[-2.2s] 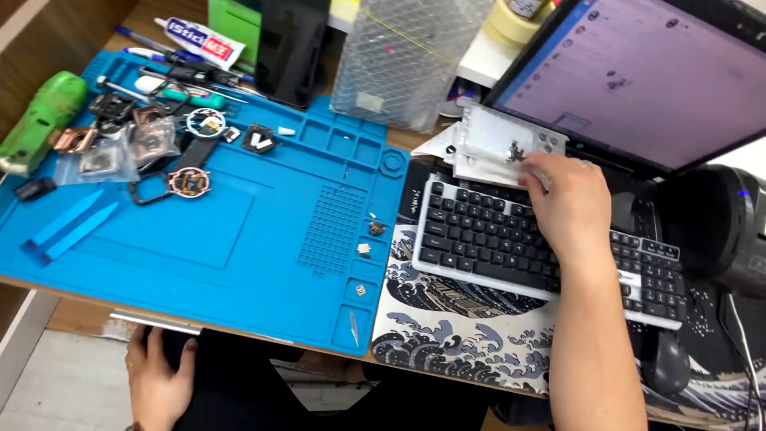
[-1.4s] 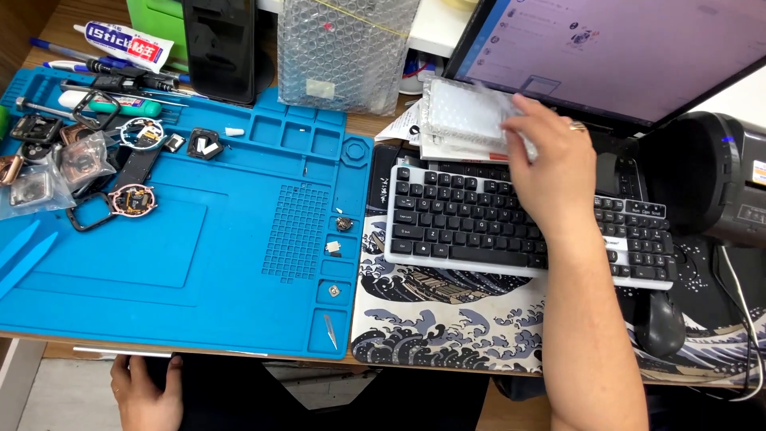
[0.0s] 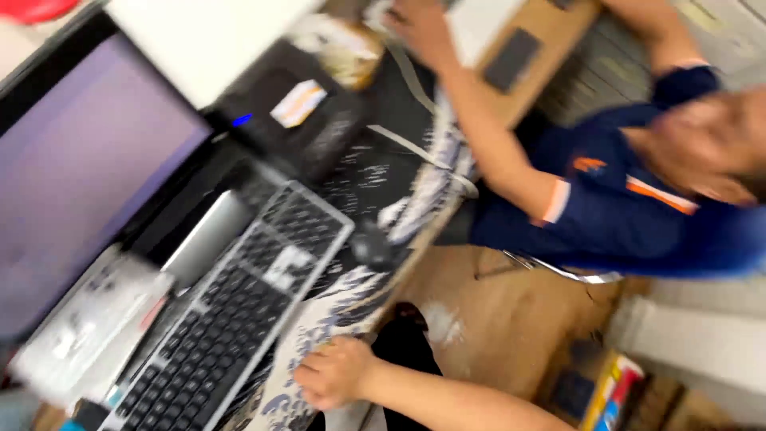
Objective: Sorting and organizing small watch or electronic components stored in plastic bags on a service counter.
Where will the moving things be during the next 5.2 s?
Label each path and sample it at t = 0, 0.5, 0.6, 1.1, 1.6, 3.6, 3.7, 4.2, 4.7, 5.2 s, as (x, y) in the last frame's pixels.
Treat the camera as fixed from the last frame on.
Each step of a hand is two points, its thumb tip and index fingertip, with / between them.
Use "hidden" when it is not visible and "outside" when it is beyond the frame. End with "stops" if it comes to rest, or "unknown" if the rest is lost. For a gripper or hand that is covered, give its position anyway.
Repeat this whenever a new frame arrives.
right hand: (301, 384)/(304, 379) (676, 423)/(656, 418) outside outside outside (549, 358)/(539, 354) outside outside outside outside

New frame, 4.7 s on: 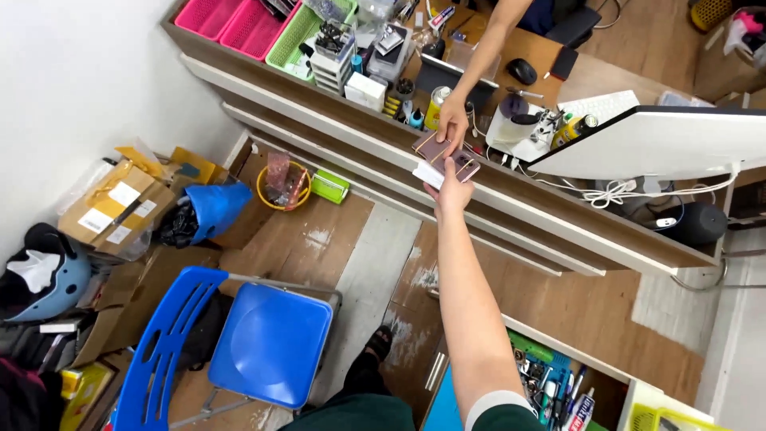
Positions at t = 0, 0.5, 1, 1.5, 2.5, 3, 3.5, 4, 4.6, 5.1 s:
bronze phone bundled with paper slip: (445, 157) (327, 301) outside outside outside outside outside outside hidden hidden
left hand: (232, 414)/(229, 398) (244, 356)/(245, 333) (205, 426)/outside outside outside outside outside outside outside outside
right hand: (448, 156)/(450, 165) (338, 305)/(341, 309) outside outside outside outside outside outside outside outside

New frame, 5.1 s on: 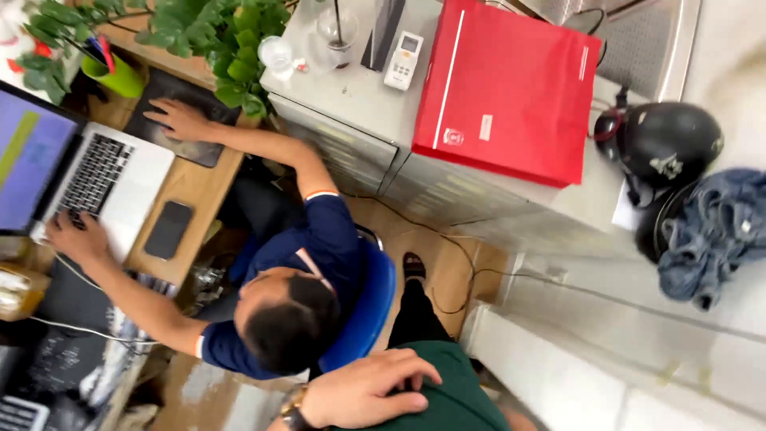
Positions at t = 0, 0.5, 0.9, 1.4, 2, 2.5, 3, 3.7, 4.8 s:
gray metal cabinet drawer: (333, 146) (333, 146) (333, 146) (333, 146) (331, 124) (328, 128) (327, 131) (316, 132) (316, 132)
left hand: (426, 402)/(438, 389) (475, 284)/(473, 273) (474, 281)/(474, 270) (397, 183)/(405, 185) (363, 120)/(348, 137) (367, 127)/(353, 147) (370, 153)/(341, 158) (384, 162)/(368, 135) (391, 160)/(367, 149)
right hand: (469, 387)/(472, 385) (453, 157)/(429, 118) (431, 135)/(425, 89) (435, 129)/(430, 85) (441, 135)/(437, 90) stops

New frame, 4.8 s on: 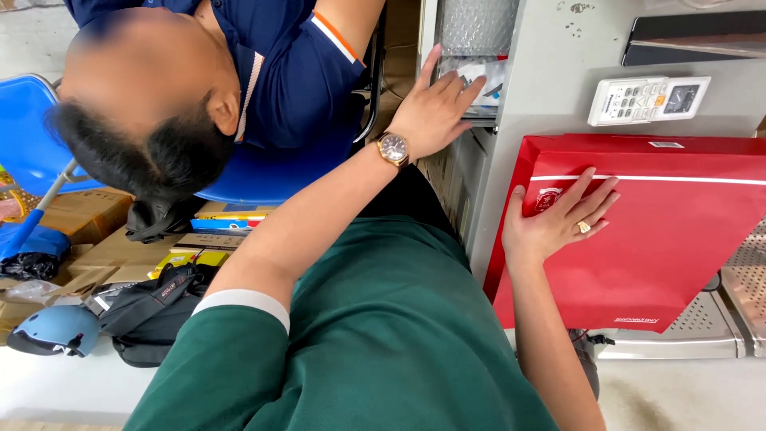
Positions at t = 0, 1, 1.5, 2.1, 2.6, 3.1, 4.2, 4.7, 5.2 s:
shallow white box of bagged flex cables: (479, 84) (479, 84) (479, 84) (479, 84) (471, 85) (474, 80) (476, 83) (473, 66) (471, 66)
left hand: (469, 123)/(477, 83) (438, 99)/(441, 93) (440, 104)/(441, 110) (438, 106)/(453, 80) (457, 106)/(458, 89) (438, 104)/(447, 99) (432, 116)/(466, 77) (492, 89)/(449, 65) (467, 69)/(444, 68)
right hand: (521, 188)/(595, 171) (524, 183)/(593, 172) (524, 186)/(593, 172) (532, 178)/(559, 150) (487, 56)/(485, 59) (492, 51)/(485, 56) (492, 41)/(485, 42) (494, 41)/(489, 42) (539, 85)/(541, 66)

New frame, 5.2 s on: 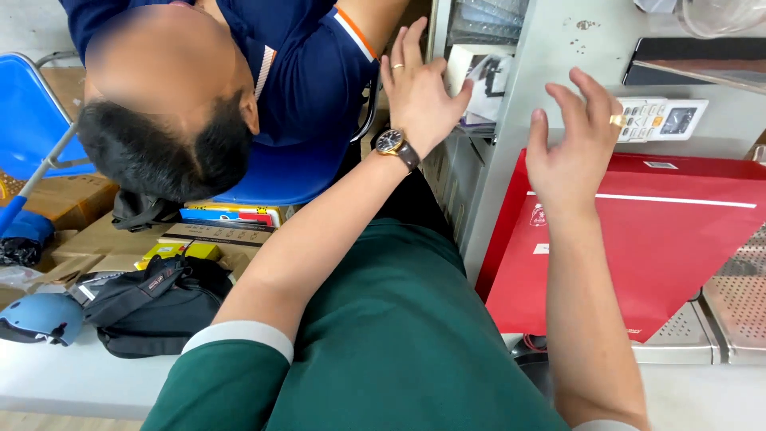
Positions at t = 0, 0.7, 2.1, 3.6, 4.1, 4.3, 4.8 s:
shallow white box of bagged flex cables: (476, 81) (422, 112) (313, 266) (394, 236) stops
bunch of plastic bags with components: hidden hidden hidden (472, 112) (449, 116) (459, 110) (460, 114)
left hand: (472, 83)/(449, 80) (383, 110)/(374, 94) (278, 264)/(283, 240) (358, 227)/(353, 203) (361, 221)/(359, 200) (361, 225)/(358, 205) (357, 231)/(355, 210)
right hand: (543, 108)/(547, 90) (527, 153)/(531, 133) (451, 121)/(465, 118) (443, 148)/(454, 126) (484, 111)/(470, 117) (486, 99)/(474, 102) (474, 133)/(482, 106)

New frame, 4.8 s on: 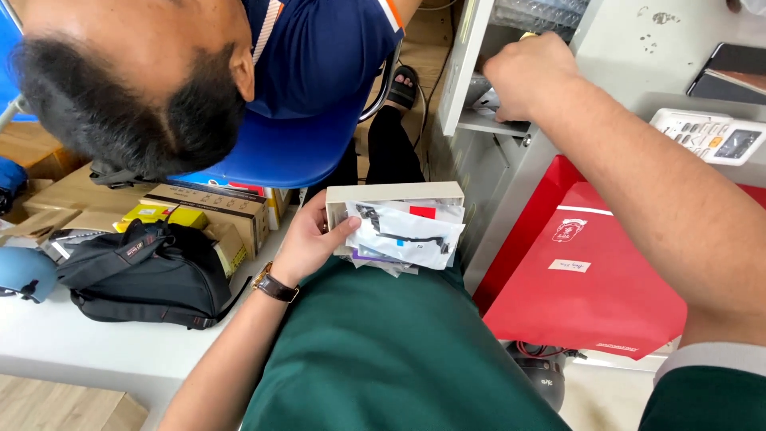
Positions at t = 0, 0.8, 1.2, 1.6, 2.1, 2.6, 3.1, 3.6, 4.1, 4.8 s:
shallow white box of bagged flex cables: (397, 225) (395, 226) (394, 225) (402, 228) (405, 224) (379, 237) (325, 260) (398, 282) (623, 261) (611, 279)
bunch of plastic bags with components: (485, 96) (485, 95) (492, 98) (513, 97) (621, 83) (576, 262) (485, 310) (501, 365) (571, 319) (572, 324)
left hand: (357, 220)/(356, 195) (350, 226)/(351, 201) (351, 226)/(351, 201) (355, 227)/(355, 203) (345, 223)/(347, 197) (317, 228)/(319, 218) (268, 248)/(259, 244) (356, 275)/(358, 246) (606, 271)/(587, 211) (491, 194)/(502, 180)
right hand: (498, 120)/(512, 89) (506, 105)/(511, 98) (526, 90)/(515, 92) (531, 112)/(504, 98) (651, 78)/(683, 85) (599, 284)/(632, 233) (483, 314)/(541, 271) (515, 379)/(547, 353) (590, 318)/(607, 316) (591, 314)/(643, 343)

